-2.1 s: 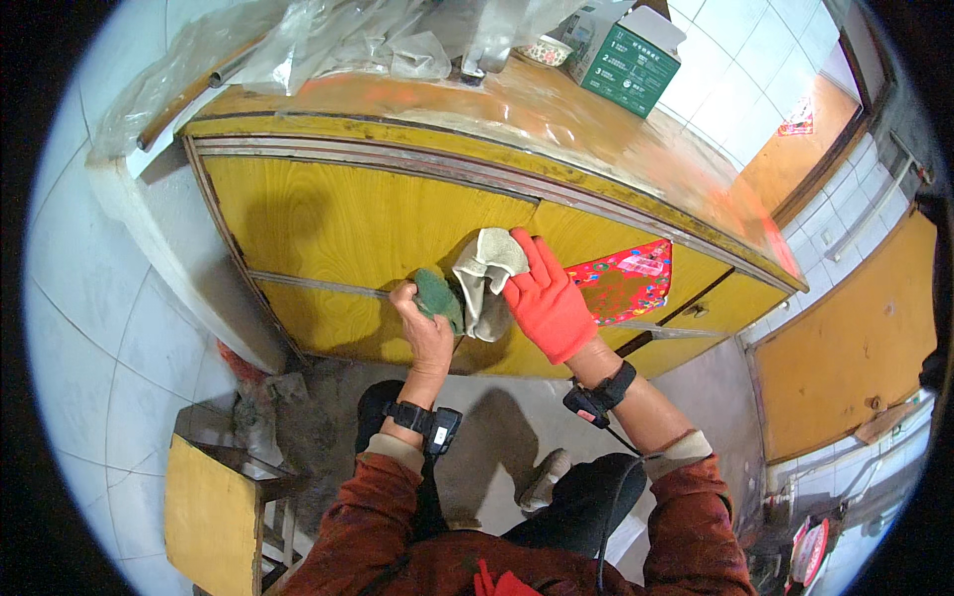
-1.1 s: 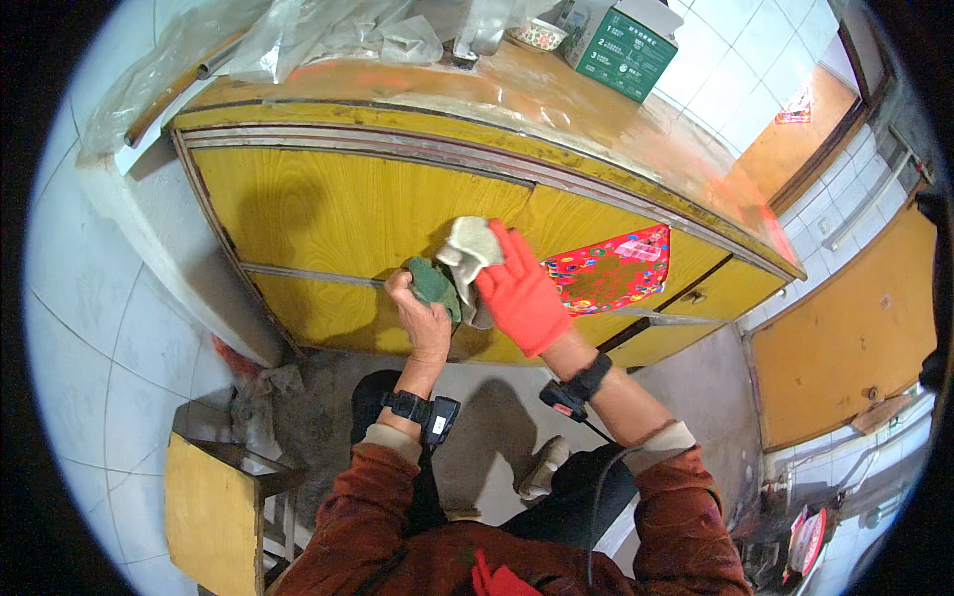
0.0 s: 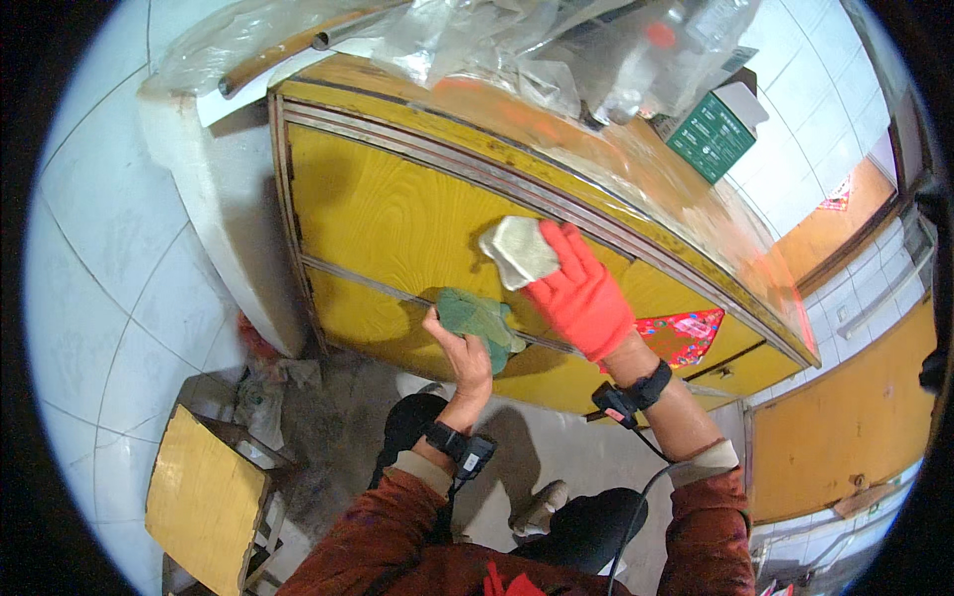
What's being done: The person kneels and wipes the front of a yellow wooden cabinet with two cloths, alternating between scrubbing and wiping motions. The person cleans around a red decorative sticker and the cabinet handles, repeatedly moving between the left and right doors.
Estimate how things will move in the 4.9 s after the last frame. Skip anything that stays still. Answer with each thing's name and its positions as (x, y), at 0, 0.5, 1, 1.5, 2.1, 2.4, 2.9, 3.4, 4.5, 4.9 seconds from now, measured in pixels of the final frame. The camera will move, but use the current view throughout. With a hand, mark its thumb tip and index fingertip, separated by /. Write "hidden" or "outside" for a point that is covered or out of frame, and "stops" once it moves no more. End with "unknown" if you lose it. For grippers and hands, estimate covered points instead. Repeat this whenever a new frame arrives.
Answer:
green cloth: (479, 323) (466, 317) (478, 324) (470, 320) (460, 332) (509, 447) (571, 445) (621, 462) (623, 436) (668, 409)
pale yellow cloth: (517, 250) (376, 219) (431, 255) (493, 268) (525, 383) (579, 424) (570, 467) (610, 492) (630, 505) (672, 449)
left hand: (466, 317)/(442, 303) (464, 315)/(441, 298) (467, 323)/(443, 303) (458, 323)/(437, 302) (455, 318)/(441, 301) (512, 415)/(517, 409) (574, 440)/(583, 422) (636, 454)/(634, 436) (631, 420)/(630, 415) (667, 400)/(682, 379)
right hand: (539, 294)/(522, 265) (410, 256)/(400, 233) (468, 292)/(453, 264) (516, 294)/(507, 271) (547, 395)/(549, 376) (569, 434)/(571, 418) (596, 469)/(584, 450) (628, 492)/(617, 476) (639, 511)/(630, 499) (683, 450)/(678, 444)

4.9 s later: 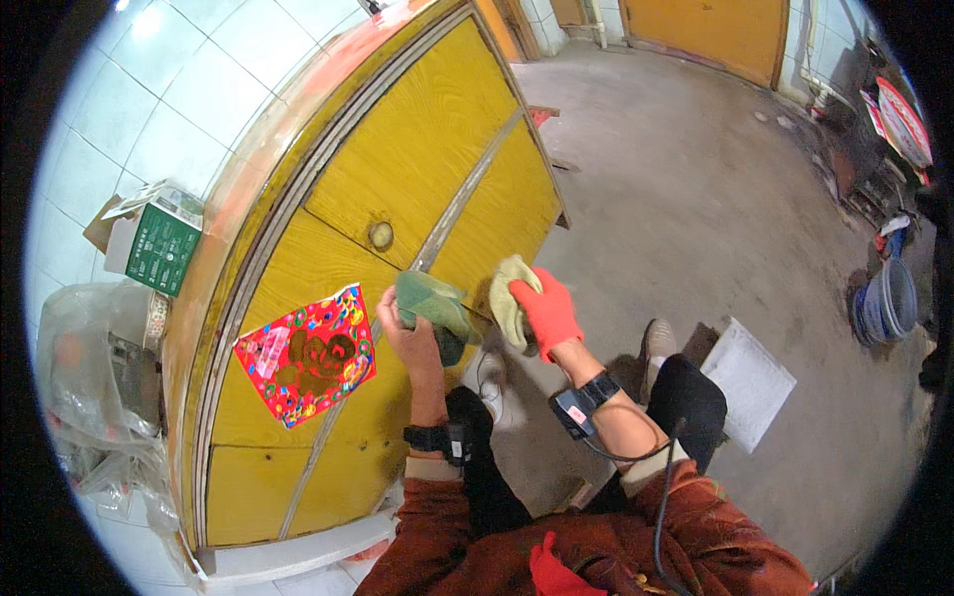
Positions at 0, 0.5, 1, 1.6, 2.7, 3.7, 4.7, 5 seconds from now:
green cloth: (434, 308) (390, 279) (393, 282) (397, 281) stops
pale yellow cloth: (511, 298) (389, 188) (423, 212) (425, 192) (409, 186) (422, 186) (394, 170) (401, 173)
left hand: (419, 311)/(395, 287) (387, 282)/(362, 267) (389, 283)/(364, 269) (396, 285)/(369, 270) (396, 293)/(370, 269) (399, 293)/(372, 267) (399, 289)/(372, 263) (403, 284)/(372, 256)
right hand: (517, 284)/(517, 275) (386, 210)/(384, 192) (420, 209)/(427, 192) (419, 177)/(431, 167) (402, 180)/(411, 168) (418, 177)/(430, 168) (381, 174)/(391, 161) (390, 166)/(400, 157)

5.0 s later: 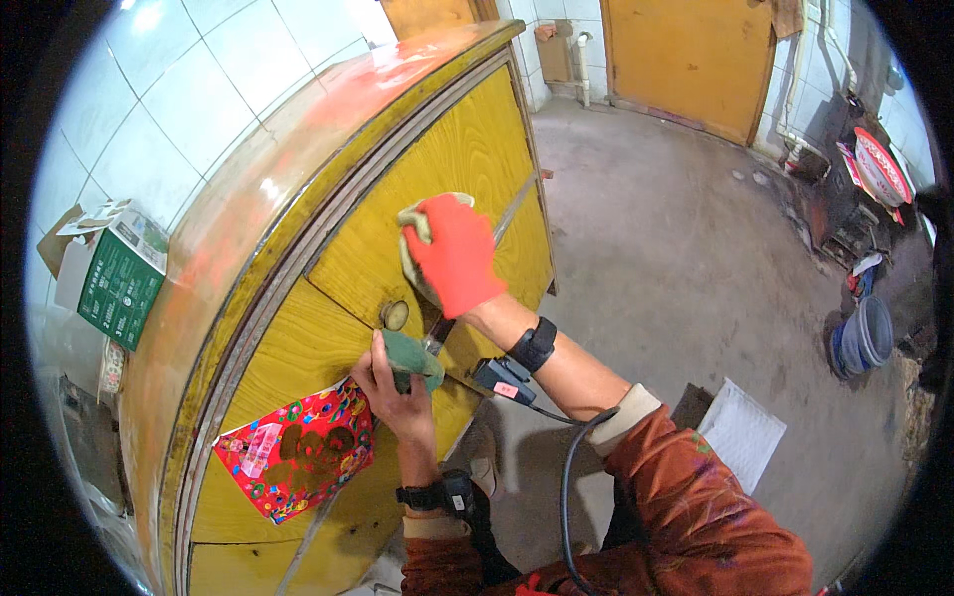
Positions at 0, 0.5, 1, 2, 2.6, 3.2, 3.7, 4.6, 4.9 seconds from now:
green cloth: (410, 359) (411, 359) (412, 361) (412, 361) (412, 383) (447, 317) (471, 313) (480, 282) (502, 216)
pale yellow cloth: (419, 238) (407, 242) (415, 177) (509, 130) (557, 287) (611, 271) (612, 271) (615, 278) (636, 277)
left hand: (411, 367)/(378, 335) (413, 365)/(380, 334) (411, 368)/(380, 336) (411, 367)/(379, 337) (401, 380)/(368, 360) (447, 360)/(483, 321) (464, 334)/(499, 325) (469, 316)/(485, 313) (490, 255)/(529, 230)
right hand: (406, 228)/(418, 219) (401, 241)/(413, 227) (409, 227)/(414, 187) (475, 142)/(501, 118) (577, 263)/(573, 260) (633, 258)/(627, 257) (633, 257)/(630, 258) (634, 268)/(630, 267) (654, 268)/(649, 267)

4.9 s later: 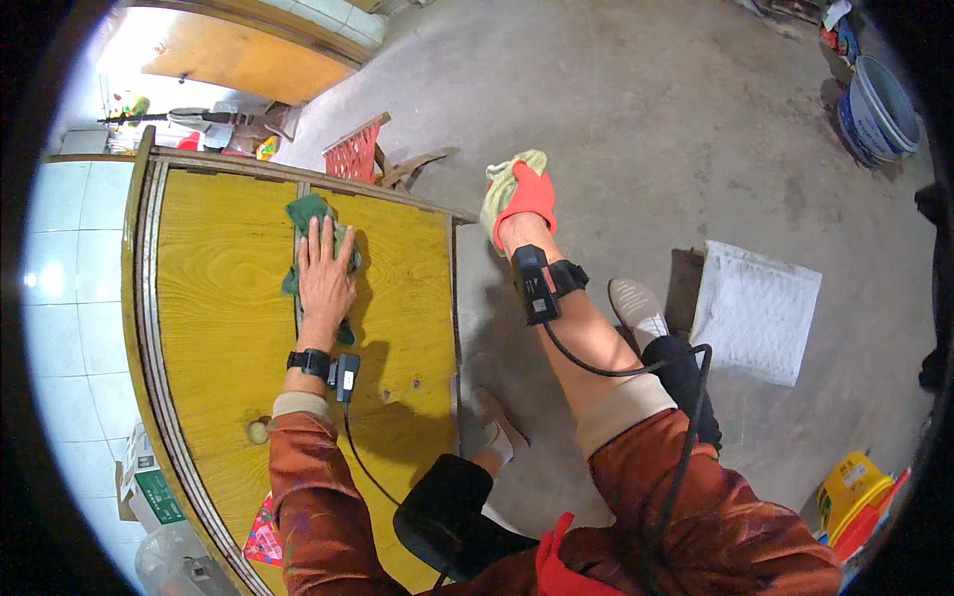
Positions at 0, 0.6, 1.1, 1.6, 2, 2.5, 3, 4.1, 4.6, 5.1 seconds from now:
green cloth: (316, 238) (390, 223) (435, 304) (431, 245) (437, 271) (410, 385) (335, 383) (373, 280) (408, 329) (335, 388)
pale yellow cloth: (505, 185) (504, 197) (497, 206) (513, 203) (493, 221) (446, 270) (463, 366) (501, 331) (505, 330) (327, 320)
left hand: (337, 277)/(349, 229) (410, 249)/(412, 219) (440, 332)/(455, 315) (439, 270)/(451, 251) (450, 297)/(459, 282) (424, 410)/(435, 395) (349, 414)/(363, 384) (388, 299)/(397, 278) (419, 346)/(427, 332) (357, 402)/(340, 373)
right hand: (521, 159)/(518, 159) (511, 178)/(510, 176) (508, 180)/(507, 182) (520, 183)/(520, 182) (500, 199)/(501, 198) (452, 239)/(450, 239) (466, 342)/(460, 334) (507, 313)/(504, 306) (513, 310)/(513, 303) (329, 340)/(329, 296)

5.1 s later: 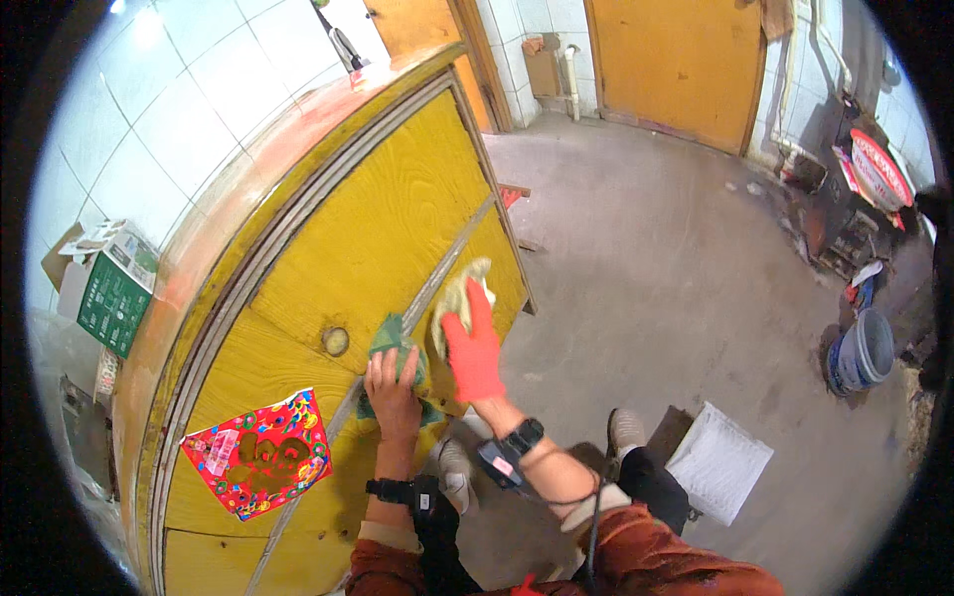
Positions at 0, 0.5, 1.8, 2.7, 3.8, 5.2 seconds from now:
green cloth: (395, 359) (398, 365) (398, 363) (394, 399) (393, 400) (402, 361)
pale yellow cloth: (459, 301) (476, 198) (417, 161) (319, 291) (397, 317) (462, 70)
left hand: (402, 384)/(416, 349) (414, 390)/(424, 355) (420, 385)/(428, 354) (427, 396)/(431, 358) (429, 386)/(433, 357) (416, 392)/(429, 362)
right hand: (452, 317)/(472, 286) (462, 201)/(478, 185) (402, 169)/(420, 141) (349, 311)/(321, 279) (395, 302)/(403, 277) (463, 61)/(468, 58)

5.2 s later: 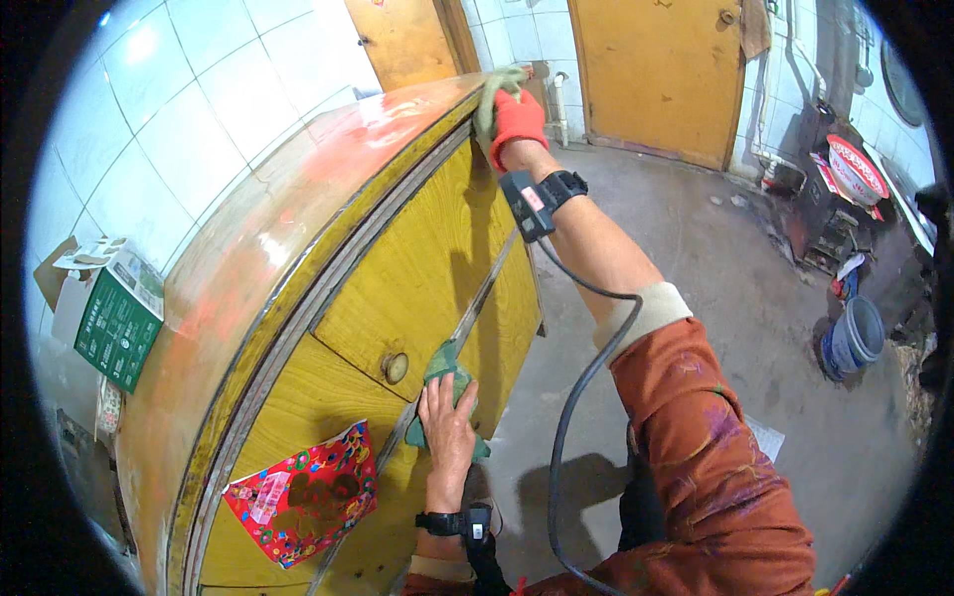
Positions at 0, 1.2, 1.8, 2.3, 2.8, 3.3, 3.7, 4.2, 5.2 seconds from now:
green cloth: (443, 386) (442, 381) (442, 388) (439, 386) (438, 388) (433, 392) (437, 388) (446, 388) (440, 456)
pale yellow cloth: (496, 100) (480, 293) (505, 291) (502, 391) (502, 305) (523, 333) (488, 414) (494, 397) (584, 418)
left hand: (459, 416)/(472, 385) (455, 416)/(468, 383) (449, 421)/(466, 388) (448, 420)/(463, 388) (445, 420)/(459, 386) (441, 430)/(453, 393) (444, 418)/(458, 386) (443, 420)/(453, 387) (448, 455)/(439, 441)
right hand: (500, 91)/(501, 88) (472, 324)/(482, 297) (515, 280)/(511, 276) (500, 373)/(500, 371) (489, 306)/(497, 297) (523, 327)/(515, 326) (475, 414)/(482, 405) (473, 400)/(482, 384) (588, 380)/(571, 390)

